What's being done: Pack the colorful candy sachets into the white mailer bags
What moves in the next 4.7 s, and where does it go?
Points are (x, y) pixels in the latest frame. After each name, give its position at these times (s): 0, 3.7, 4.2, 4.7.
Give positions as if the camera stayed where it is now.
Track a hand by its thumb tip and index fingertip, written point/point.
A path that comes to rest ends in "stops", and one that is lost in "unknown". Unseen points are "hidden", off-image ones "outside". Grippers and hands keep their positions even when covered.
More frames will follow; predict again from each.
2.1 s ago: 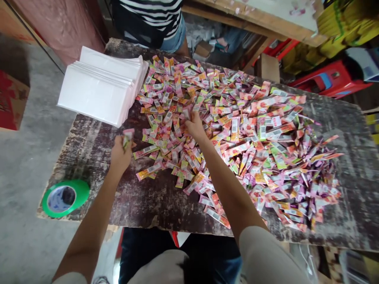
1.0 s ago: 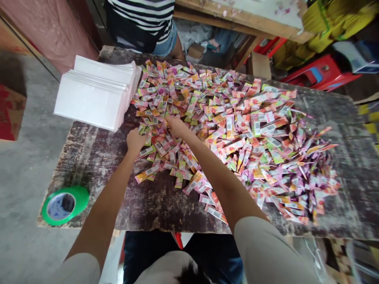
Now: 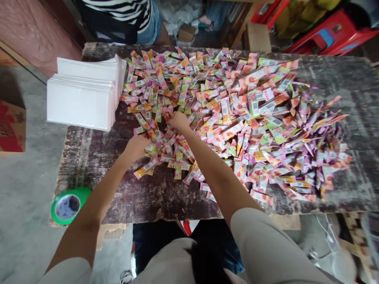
bunch of colorful candy sachets: (148, 145) (270, 137) (249, 142) (170, 147)
handful of colorful candy sachets: (169, 116) hidden (283, 150) (215, 167)
left hand: (150, 151)/(150, 150) (267, 155)/(272, 151) (261, 144)/(250, 141) (186, 150)/(176, 142)

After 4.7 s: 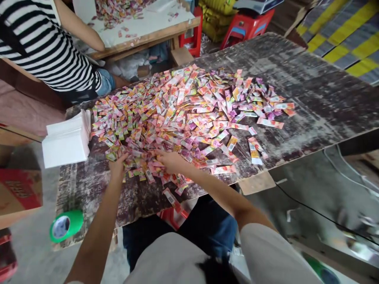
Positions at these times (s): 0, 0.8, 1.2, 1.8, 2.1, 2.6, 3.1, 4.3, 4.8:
bunch of colorful candy sachets: (117, 155) (149, 147) (176, 143) (178, 141) (182, 141) (180, 135) (176, 166) hidden (143, 150)
handful of colorful candy sachets: (158, 158) (210, 127) (187, 144) (230, 144) (235, 147) (235, 148) (205, 161) (196, 130) (208, 141)
left hand: (130, 153)/(124, 150) (152, 151)/(151, 147) (171, 150)/(172, 144) (175, 146)/(174, 139) (178, 144)/(176, 139) (178, 139)/(177, 133) (178, 159)/(173, 159) unknown
right hand: (167, 166)/(160, 164) (202, 135)/(205, 129) (185, 151)/(184, 145) (218, 151)/(224, 147) (222, 152)/(229, 149) (221, 153)/(226, 148) (197, 170)/(197, 163) (195, 134)/(195, 126) unknown

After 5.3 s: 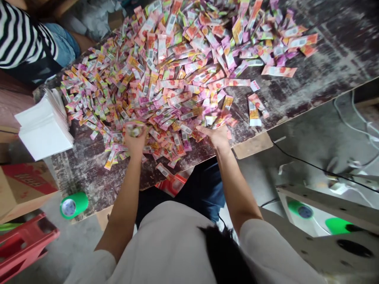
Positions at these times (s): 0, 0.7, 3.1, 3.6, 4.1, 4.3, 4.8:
white mailer bag: (45, 138) (45, 138) (42, 147) (44, 146) (106, 173) (111, 179) (102, 188)
bunch of colorful candy sachets: (135, 130) (113, 162) (155, 167) (151, 170) (145, 172) (146, 176) (143, 172)
handful of colorful candy sachets: (217, 122) (147, 141) hidden hidden hidden hidden hidden
left hand: (145, 131)/(137, 127) (125, 159)/(119, 157) (68, 143)/(61, 141) (71, 148)/(68, 146) (123, 185)/(125, 183) (135, 187)/(137, 186) (130, 192)/(131, 193)
right hand: (198, 125)/(202, 119) (151, 148)/(148, 142) (147, 180)/(153, 175) (145, 180)/(151, 181) (142, 185)/(146, 179) (144, 183)/(146, 174) (148, 176)/(146, 168)

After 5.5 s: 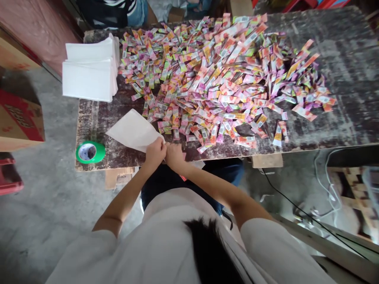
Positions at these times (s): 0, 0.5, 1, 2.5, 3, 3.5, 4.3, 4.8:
white mailer bag: (135, 132) (154, 118) (168, 115) (157, 134) (151, 134) (159, 125) (146, 138) (149, 141)
bunch of colorful candy sachets: (170, 147) (167, 148) (167, 156) (169, 160) (168, 151) hidden hidden hidden
left hand: (163, 146)/(163, 148) (158, 152)/(153, 143) unknown
right hand: (167, 150)/(168, 147) (167, 152)/(170, 147) (167, 156)/(169, 152) (162, 167)/(166, 148) (164, 156)/(167, 142) unknown

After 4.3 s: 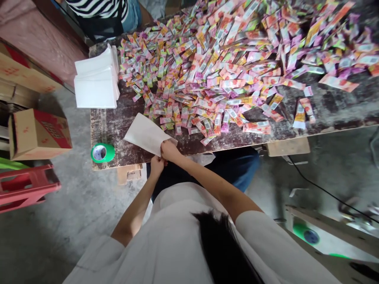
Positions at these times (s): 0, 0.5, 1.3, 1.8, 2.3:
white mailer bag: (148, 135) (151, 137) (156, 141) (157, 136) (156, 141)
left hand: (166, 154)/(164, 158) (163, 155)/(162, 151) (171, 149)/(176, 141) (168, 144)/(175, 140) (158, 163)/(167, 159)

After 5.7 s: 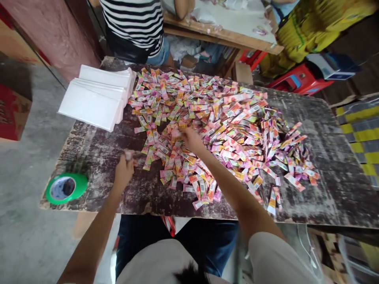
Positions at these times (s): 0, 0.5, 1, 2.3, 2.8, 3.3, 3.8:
bunch of colorful candy sachets: (129, 155) (144, 127) (145, 139) (133, 116) (135, 130) (131, 147) (172, 136)
handful of colorful candy sachets: (181, 130) (174, 128) (174, 118) (183, 105) (189, 106) (187, 119) (181, 139)
left hand: (131, 159)/(132, 159) (143, 129)/(143, 129) (148, 142)/(142, 140) (141, 119)/(132, 118) (139, 137)/(136, 135) (137, 145)/(134, 142) (165, 140)/(172, 136)
right hand: (183, 136)/(181, 134) (173, 130)/(174, 130) (174, 124)/(173, 119) (173, 102)/(177, 105) (181, 109)/(180, 109) (177, 126)/(180, 125) (182, 146)/(179, 142)

